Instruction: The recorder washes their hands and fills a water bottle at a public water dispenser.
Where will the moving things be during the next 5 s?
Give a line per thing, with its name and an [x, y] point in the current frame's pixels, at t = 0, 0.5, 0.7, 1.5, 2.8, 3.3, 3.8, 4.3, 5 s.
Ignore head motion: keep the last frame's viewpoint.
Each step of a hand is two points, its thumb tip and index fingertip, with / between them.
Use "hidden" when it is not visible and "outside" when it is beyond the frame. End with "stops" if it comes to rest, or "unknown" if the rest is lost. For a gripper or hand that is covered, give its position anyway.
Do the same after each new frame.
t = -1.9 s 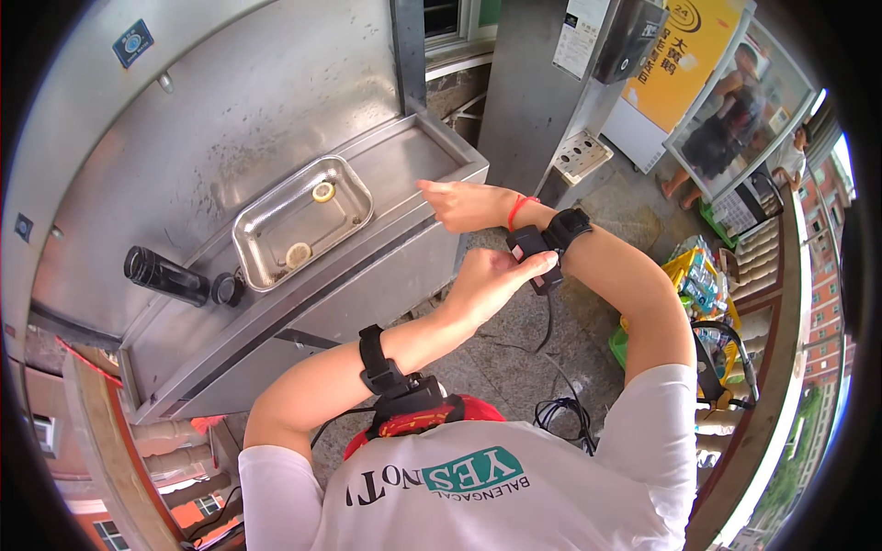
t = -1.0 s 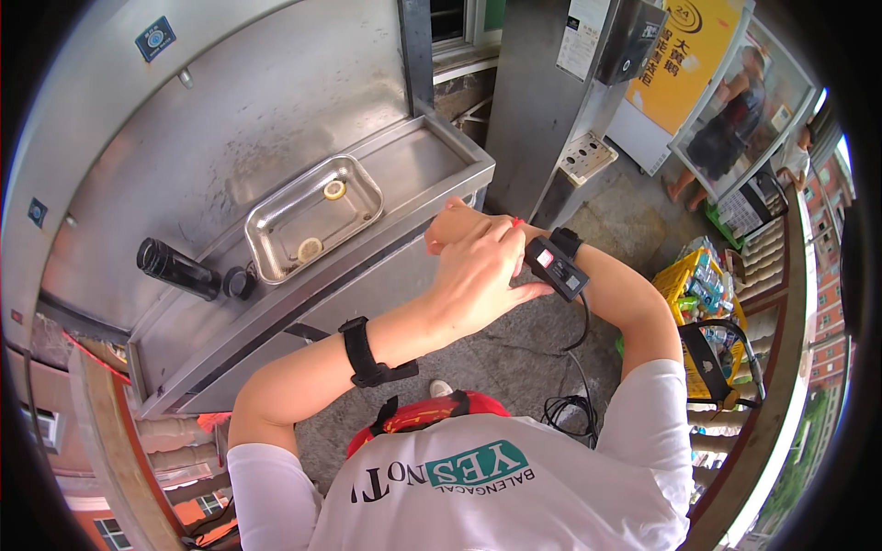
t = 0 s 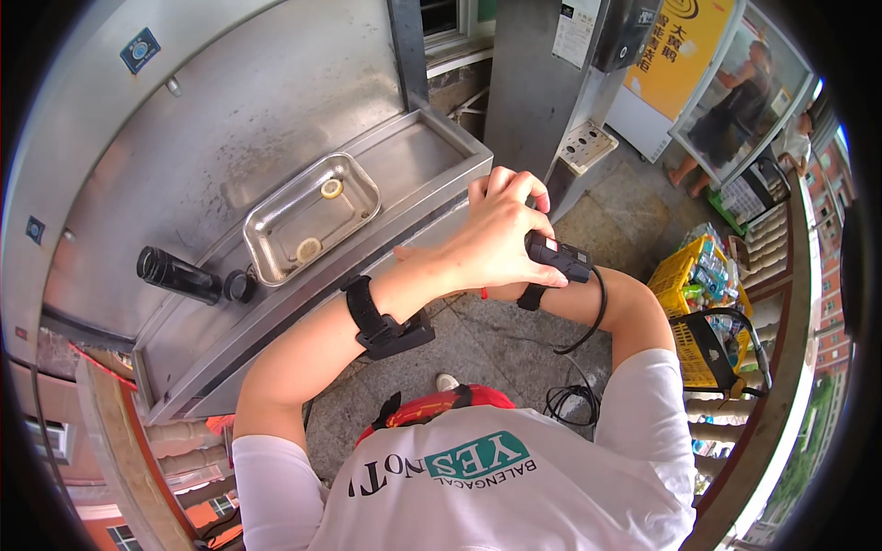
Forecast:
left hand: [556, 285]/[544, 249] [523, 313]/[535, 253] [422, 236]/[422, 222] [368, 74]/[389, 85] [447, 82]/[433, 70] [399, 135]/[385, 118] [369, 173]/[366, 156] [382, 181]/[379, 163] [366, 191]/[365, 176]
right hand: [423, 274]/[423, 269] [445, 234]/[426, 228] [542, 187]/[554, 187] outside [449, 61]/[433, 72] [394, 78]/[395, 89] [402, 88]/[415, 96] [405, 107]/[406, 112] [393, 126]/[413, 127]

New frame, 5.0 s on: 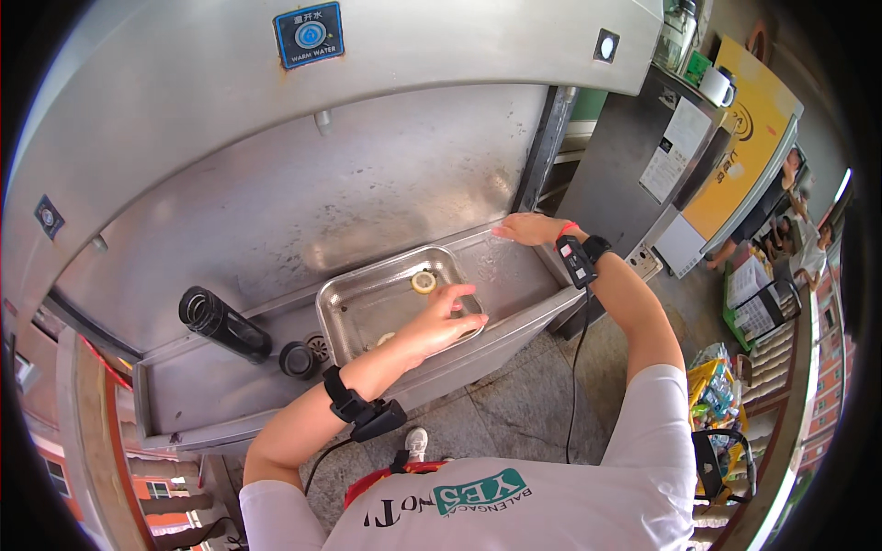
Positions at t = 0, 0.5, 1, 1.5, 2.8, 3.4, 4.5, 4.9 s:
right hand: [495, 231]/[507, 233] [485, 230]/[501, 239] [500, 229]/[496, 236] [497, 217]/[494, 224] [529, 187]/[521, 187] [525, 190]/[531, 194] [472, 208]/[444, 220] [442, 236]/[435, 218]

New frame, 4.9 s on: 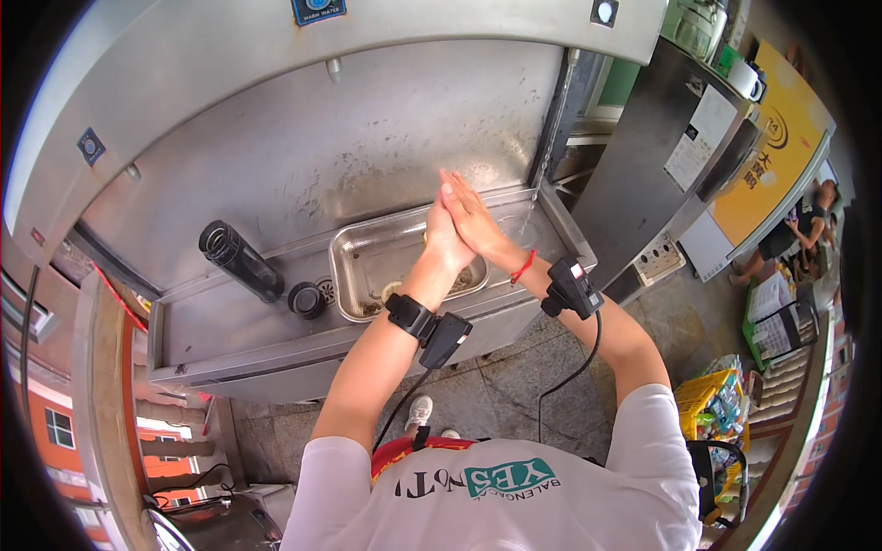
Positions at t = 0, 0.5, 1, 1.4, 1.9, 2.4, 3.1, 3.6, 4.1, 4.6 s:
left hand: [437, 189]/[470, 181] [486, 225]/[500, 207] [475, 229]/[472, 209] [482, 253]/[487, 222] [474, 258]/[478, 229] [457, 248]/[468, 221] [445, 216]/[440, 214] [412, 213]/[439, 221] [444, 191]/[468, 192] [435, 244]/[422, 226]
right hand: [447, 189]/[444, 174] [419, 231]/[436, 233] [421, 216]/[427, 224] [515, 180]/[506, 180] [503, 176]/[498, 174] [428, 205]/[421, 216] [540, 190]/[534, 182] [537, 183]/[533, 173] [452, 187]/[430, 187] [522, 254]/[522, 248]

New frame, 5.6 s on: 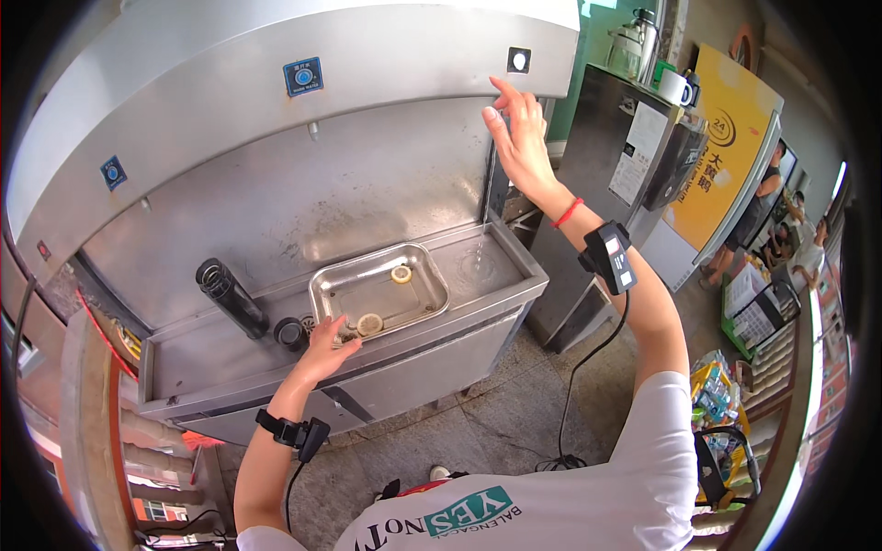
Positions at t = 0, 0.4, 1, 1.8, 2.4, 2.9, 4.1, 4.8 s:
left hand: [359, 344]/[344, 319] [349, 396]/[339, 367] [321, 435]/[316, 413] [227, 405]/[259, 378] [246, 379]/[270, 409] [305, 377]/[317, 379] [269, 361]/[291, 376] [263, 384]/[235, 345]
right hand: [481, 116]/[491, 83] [348, 321]/[323, 246] [268, 408]/[237, 351] [230, 442]/[222, 402] [273, 379]/[267, 391] [306, 383]/[317, 384] [291, 393]/[277, 389] [304, 345]/[288, 296]

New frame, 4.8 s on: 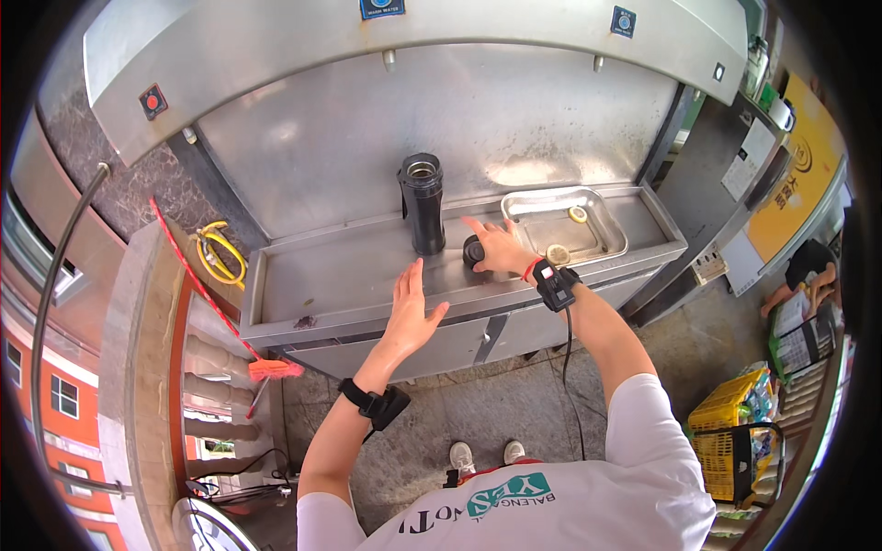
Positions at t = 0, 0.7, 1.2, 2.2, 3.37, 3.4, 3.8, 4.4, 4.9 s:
round black bottle lid: [475, 251] [587, 182] [634, 182] [622, 185] [601, 175] [607, 179] [608, 195] [616, 200] [618, 197]
left hand: [445, 305]/[415, 259] [600, 192]/[573, 167] [647, 175]/[633, 184] [614, 163]/[623, 186] [604, 158]/[605, 177] [605, 154]/[603, 173] [626, 195]/[606, 183] [627, 200]/[615, 197] [630, 211]/[606, 185]
right hand: [475, 271]/[465, 217] [662, 126]/[684, 111] [694, 94]/[709, 75] [706, 231]/[698, 231] [690, 258]/[680, 268] [688, 257]/[678, 267] [686, 266]/[676, 275] [681, 270]/[671, 277] [688, 228]/[684, 225]

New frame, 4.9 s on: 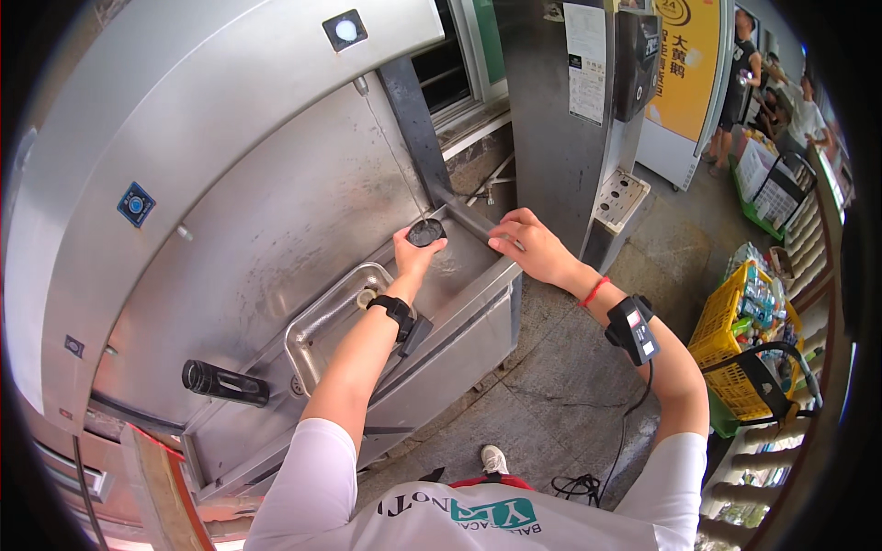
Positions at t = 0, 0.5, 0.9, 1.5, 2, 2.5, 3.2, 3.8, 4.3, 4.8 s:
black water bottle: [226, 383] [226, 383] [226, 383] [226, 383] [226, 383] [226, 383] [230, 377] [217, 406] [198, 409] [185, 390]
round black bottle lid: [425, 233] [436, 234] [432, 230] [443, 236] [420, 235] [309, 323] [261, 398] [185, 386] [216, 402] [236, 394]
left hand: [446, 241]/[408, 227] [423, 215]/[443, 222] [452, 246]/[416, 222] [444, 219]/[445, 228] [399, 224]/[440, 236] [285, 310]/[326, 300] [254, 390]/[225, 352] [235, 401]/[215, 375] [221, 420]/[213, 391] [208, 390]/[209, 380]
right hand: [496, 244]/[495, 237] [448, 178]/[436, 155] [441, 151]/[422, 116] [424, 73]/[365, 32] [412, 194]/[396, 192] [315, 354]/[282, 313] [268, 421]/[253, 378] [188, 393]/[165, 364] [217, 408]/[194, 383] [234, 401]/[216, 373]

